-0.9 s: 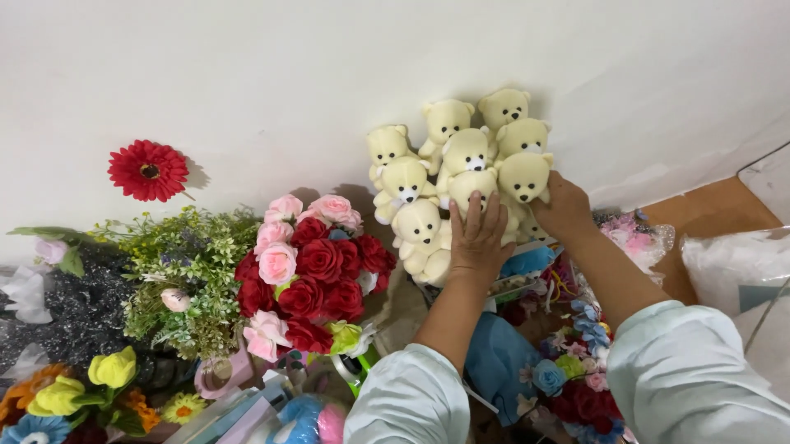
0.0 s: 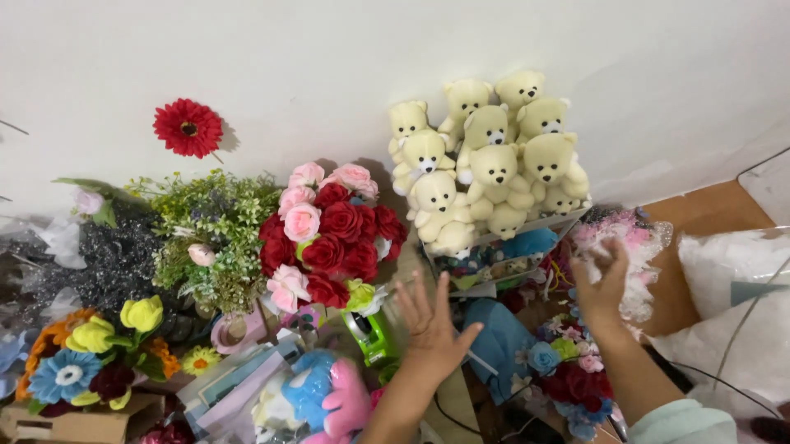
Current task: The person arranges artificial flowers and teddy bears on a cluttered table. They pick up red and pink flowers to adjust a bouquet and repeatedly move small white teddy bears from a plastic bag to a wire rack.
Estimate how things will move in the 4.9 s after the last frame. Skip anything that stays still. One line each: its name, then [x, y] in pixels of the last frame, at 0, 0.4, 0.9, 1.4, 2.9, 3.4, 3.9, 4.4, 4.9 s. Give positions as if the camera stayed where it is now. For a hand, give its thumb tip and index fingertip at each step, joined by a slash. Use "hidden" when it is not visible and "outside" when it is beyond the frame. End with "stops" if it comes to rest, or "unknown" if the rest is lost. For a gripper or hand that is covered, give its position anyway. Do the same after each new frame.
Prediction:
cream teddy bear with white belly: [274, 401] [274, 401] [274, 401] [274, 401] [281, 434] outside [427, 269] [446, 89] [431, 101]
left hand: [478, 324]/[445, 274] [342, 436]/[275, 424] outside outside outside outside outside [395, 424]/[390, 420] outside
right hand: [573, 258]/[608, 236] [452, 396]/[447, 368] outside outside outside outside [447, 280]/[456, 247] [456, 102]/[476, 91] [484, 122]/[506, 86]

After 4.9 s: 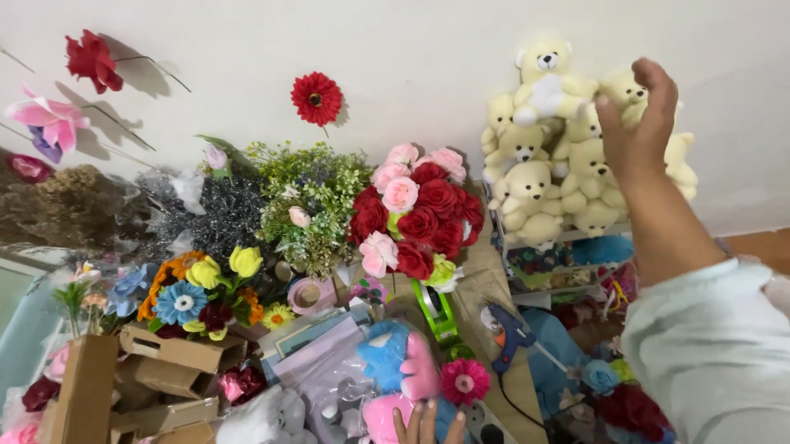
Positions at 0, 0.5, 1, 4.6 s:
dark patterned fabric pouch: [537, 259] [537, 259] [537, 259] [628, 351]
left hand: [458, 420]/[462, 412] outside outside outside/[409, 422]
right hand: [602, 106]/[631, 73] [517, 378]/[519, 354] outside/[425, 419] [652, 365]/[655, 348]

